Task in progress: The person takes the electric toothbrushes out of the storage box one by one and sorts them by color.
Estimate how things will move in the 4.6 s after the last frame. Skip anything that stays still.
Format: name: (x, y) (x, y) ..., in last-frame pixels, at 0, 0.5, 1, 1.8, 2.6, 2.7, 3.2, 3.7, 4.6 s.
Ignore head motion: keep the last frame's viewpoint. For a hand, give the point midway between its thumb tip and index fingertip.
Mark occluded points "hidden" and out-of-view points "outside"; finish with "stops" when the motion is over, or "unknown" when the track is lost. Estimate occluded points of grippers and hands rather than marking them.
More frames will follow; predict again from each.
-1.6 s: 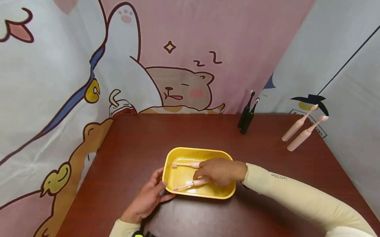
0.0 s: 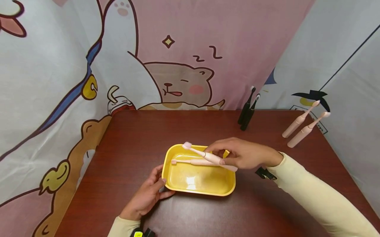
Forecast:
pink electric toothbrush: (213, 158) (228, 149) (245, 145) (273, 139) (303, 138) (305, 138) (311, 139) stops
right hand: (215, 159) (230, 152) (248, 147) (277, 140) (304, 139) (305, 139) (313, 139) (314, 139) (315, 141)

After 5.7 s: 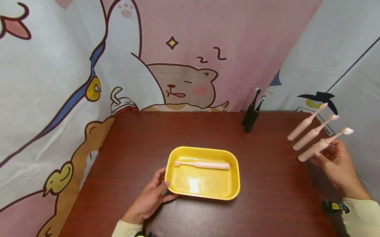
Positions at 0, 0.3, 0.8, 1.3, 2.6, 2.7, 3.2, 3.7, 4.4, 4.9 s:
right hand: (323, 146) (323, 147) (323, 146) (323, 146) (362, 136) (367, 135) (323, 129) (263, 128) (216, 146) (206, 153)

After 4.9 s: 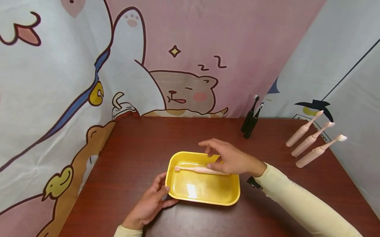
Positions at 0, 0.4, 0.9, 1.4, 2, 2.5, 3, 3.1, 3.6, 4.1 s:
pink electric toothbrush: (203, 170) (203, 170) (203, 170) (203, 170) (201, 171) (202, 174) (201, 179) (201, 179) (201, 177) (205, 170)
right hand: (207, 157) (203, 160) (202, 163) (201, 166) (201, 173) (201, 176) (203, 182) (202, 182) (201, 179) (204, 170)

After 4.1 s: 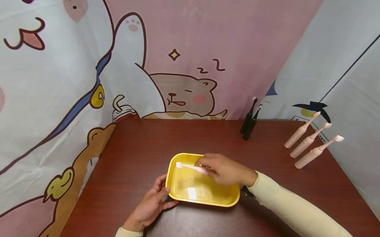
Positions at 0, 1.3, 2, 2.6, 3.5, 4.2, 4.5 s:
pink electric toothbrush: (205, 171) (228, 147) (245, 146) (259, 149) (282, 157) (301, 164) (306, 165)
right hand: (204, 171) (231, 147) (249, 146) (263, 149) (286, 157) (305, 164) (310, 165)

